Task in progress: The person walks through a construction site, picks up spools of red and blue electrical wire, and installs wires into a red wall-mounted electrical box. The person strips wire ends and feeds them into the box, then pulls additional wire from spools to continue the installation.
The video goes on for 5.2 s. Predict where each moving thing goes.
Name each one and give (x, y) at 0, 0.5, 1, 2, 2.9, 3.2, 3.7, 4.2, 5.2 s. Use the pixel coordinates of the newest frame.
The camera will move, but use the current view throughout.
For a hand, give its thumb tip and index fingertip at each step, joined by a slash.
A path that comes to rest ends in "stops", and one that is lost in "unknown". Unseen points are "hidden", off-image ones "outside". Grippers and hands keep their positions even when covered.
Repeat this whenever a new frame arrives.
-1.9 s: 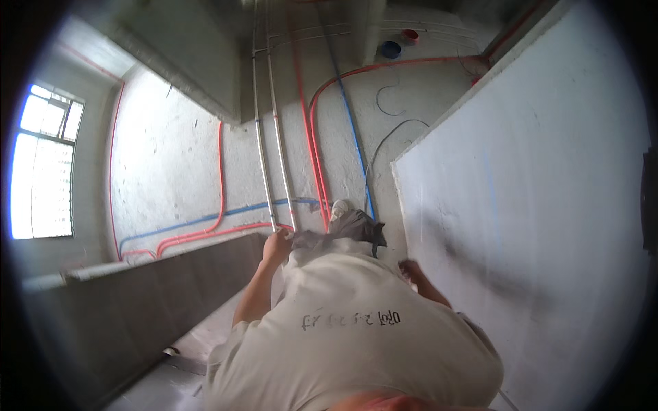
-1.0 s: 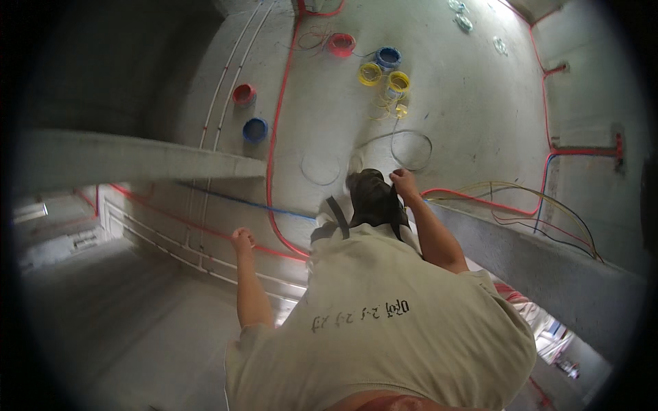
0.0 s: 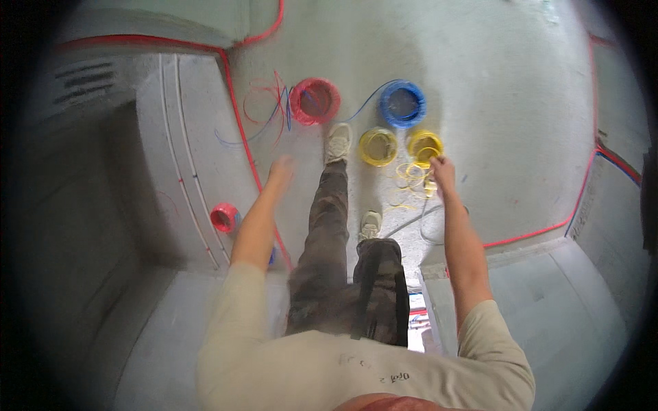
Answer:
thick red wire coil: (315, 101) (312, 102) (297, 112) (342, 268) (425, 351) (438, 357) (486, 344) (519, 332) (582, 288)
thick blue wire coil: (403, 104) (402, 105) (398, 121) (385, 378) (380, 394) (416, 382) (472, 378) (519, 354) (574, 316)
left hand: (295, 163)/(293, 163) (309, 121)/(307, 121) (284, 120)/(270, 122) (363, 264)/(369, 243) (425, 348)/(430, 338) (437, 352)/(441, 344) (473, 342)/(475, 334) (516, 328)/(518, 320) (579, 287)/(581, 280)
right hand: (429, 160)/(432, 160) (411, 115)/(418, 114) (407, 139)/(411, 143) (371, 388)/(383, 381) (372, 400)/(375, 395) (400, 388)/(404, 387) (463, 383)/(466, 380) (513, 359)/(515, 355) (570, 322)/(571, 318)

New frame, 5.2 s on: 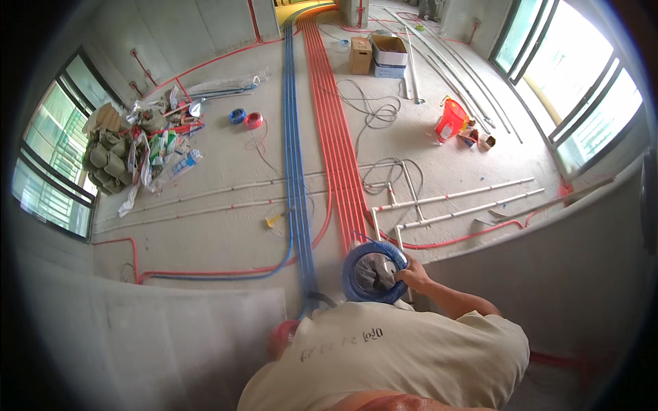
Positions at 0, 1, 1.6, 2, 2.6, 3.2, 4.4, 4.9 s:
thick red wire coil: (285, 337) hidden (268, 69) (281, 42) (295, 17) hidden (379, 18) (379, 22)
thick blue wire coil: (375, 273) (323, 79) (317, 36) (326, 24) (337, 9) (366, 4) (389, 22) (384, 28)
left hand: (292, 330)/(282, 328) (273, 142)/(264, 149) (274, 70)/(266, 75) (286, 51)/(279, 55) (300, 21)/(294, 23) (329, 13)/(323, 15) (376, 16)/(374, 20) (373, 25)/(369, 30)
right hand: (396, 276)/(394, 258) (335, 78)/(339, 78) (325, 35)/(328, 36) (332, 24)/(336, 26) (342, 9)/(348, 10) (368, 4)/(373, 6) (393, 22)/(396, 23) (388, 29)/(393, 29)

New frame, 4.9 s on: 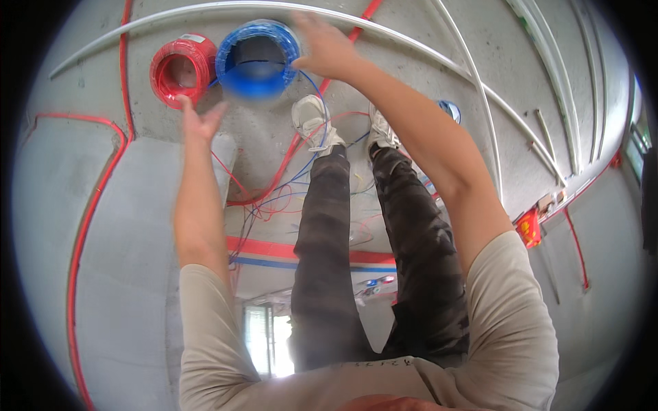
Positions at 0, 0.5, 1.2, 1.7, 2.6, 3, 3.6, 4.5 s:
thick blue wire coil: (257, 60) (257, 73) stops
thin blue wire coil in plastic wrap: (447, 111) (447, 111) (418, 137) (365, 242) (451, 300) (462, 346) outside hidden
thin red wire coil in plastic wrap: (428, 191) (428, 191) (428, 191) (428, 191) (448, 312) (460, 375) outside hidden
left hand: (185, 94)/(208, 101) (297, 121)/(287, 112) (431, 186)/(420, 150) (347, 277)/(358, 256) (466, 343)/(471, 332) (456, 379)/(454, 369) outside unknown
right hand: (294, 59)/(298, 14) (431, 119)/(428, 132) (401, 217)/(406, 202) (414, 185)/(426, 189) (433, 317)/(439, 307) (409, 399)/(420, 387) (458, 380)/(474, 364) unknown

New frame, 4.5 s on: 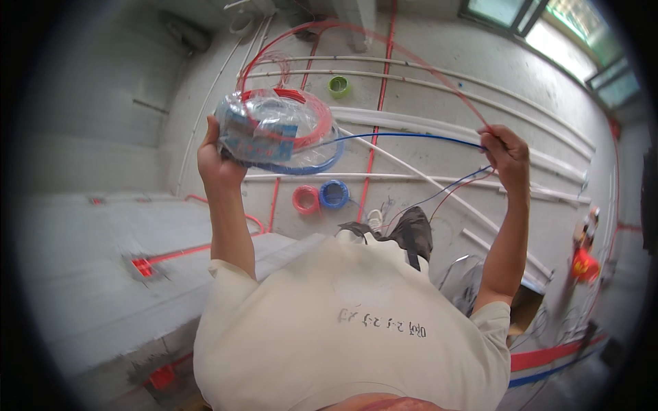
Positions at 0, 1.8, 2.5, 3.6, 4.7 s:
thin blue wire coil in plastic wrap: (288, 146) (165, 203) (202, 142) (164, 147) (249, 113)
thin red wire coil in plastic wrap: (283, 118) (162, 208) (203, 157) (182, 125) (133, 163)
pair of red and blue wires: (432, 137) (332, 71) (228, 53) hidden hidden
left hand: (208, 117)/(230, 105) (135, 213)/(143, 218) (176, 138)/(177, 141) (150, 140)/(148, 144) (224, 116)/(228, 116)

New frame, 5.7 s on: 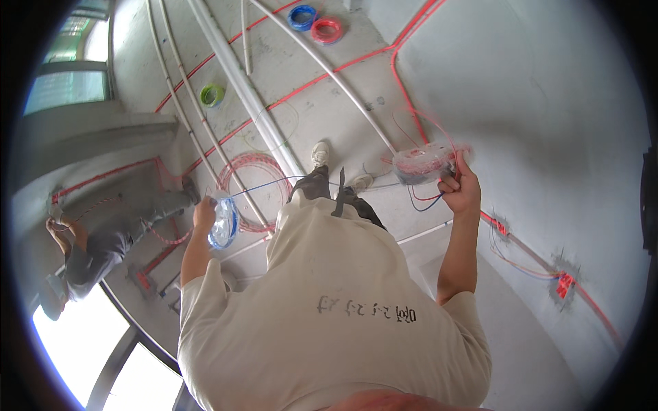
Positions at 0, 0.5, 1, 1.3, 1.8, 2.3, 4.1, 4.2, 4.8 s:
thin blue wire coil in plastic wrap: (222, 220) (216, 260) (217, 302) (227, 262) (246, 150) (287, 110) stops
thin red wire coil in plastic wrap: (427, 163) (387, 122) (313, 84) stops
pair of red and blue wires: hidden hidden (320, 75) (317, 109) (551, 104) (460, 131) (389, 144) (397, 137) (408, 127)
left hand: (215, 202)/(211, 201) (194, 249)/(191, 252) (195, 288)/(188, 291) (207, 254)/(204, 258) (222, 152)/(215, 144) (392, 114)/(402, 105) (322, 147)/(323, 146) (357, 159)/(360, 149) (388, 138)/(385, 132)
right hand: (461, 152)/(456, 155) (376, 106)/(380, 106) (327, 79)/(330, 80) (337, 114)/(335, 114) (616, 192)/(615, 177) (490, 175)/(489, 170) (451, 159)/(455, 156) (438, 154)/(442, 152) (435, 127)/(422, 130)

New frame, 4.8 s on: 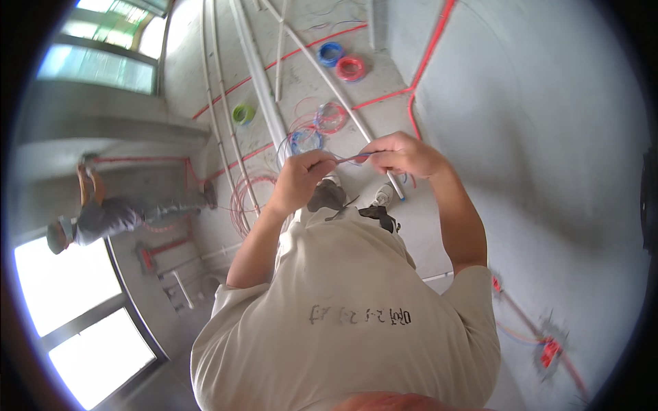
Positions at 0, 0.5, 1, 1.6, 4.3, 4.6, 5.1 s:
pair of red and blue wires: (350, 158) (286, 112) (250, 90) (325, 188) (233, 45) (304, 48) (258, 28)
yellow-green wire: hidden hidden hidden hidden (428, 35) (470, 38) outside
left hand: (328, 167)/(331, 162) (274, 133)/(276, 130) (247, 105)/(248, 107) (324, 191)/(333, 205) (229, 62)/(236, 61) (296, 65)/(295, 67) (190, 17)/(194, 15)
right hand: (374, 158)/(365, 162) (302, 101)/(300, 107) (252, 68)/(254, 79) (279, 138)/(281, 140) unknown

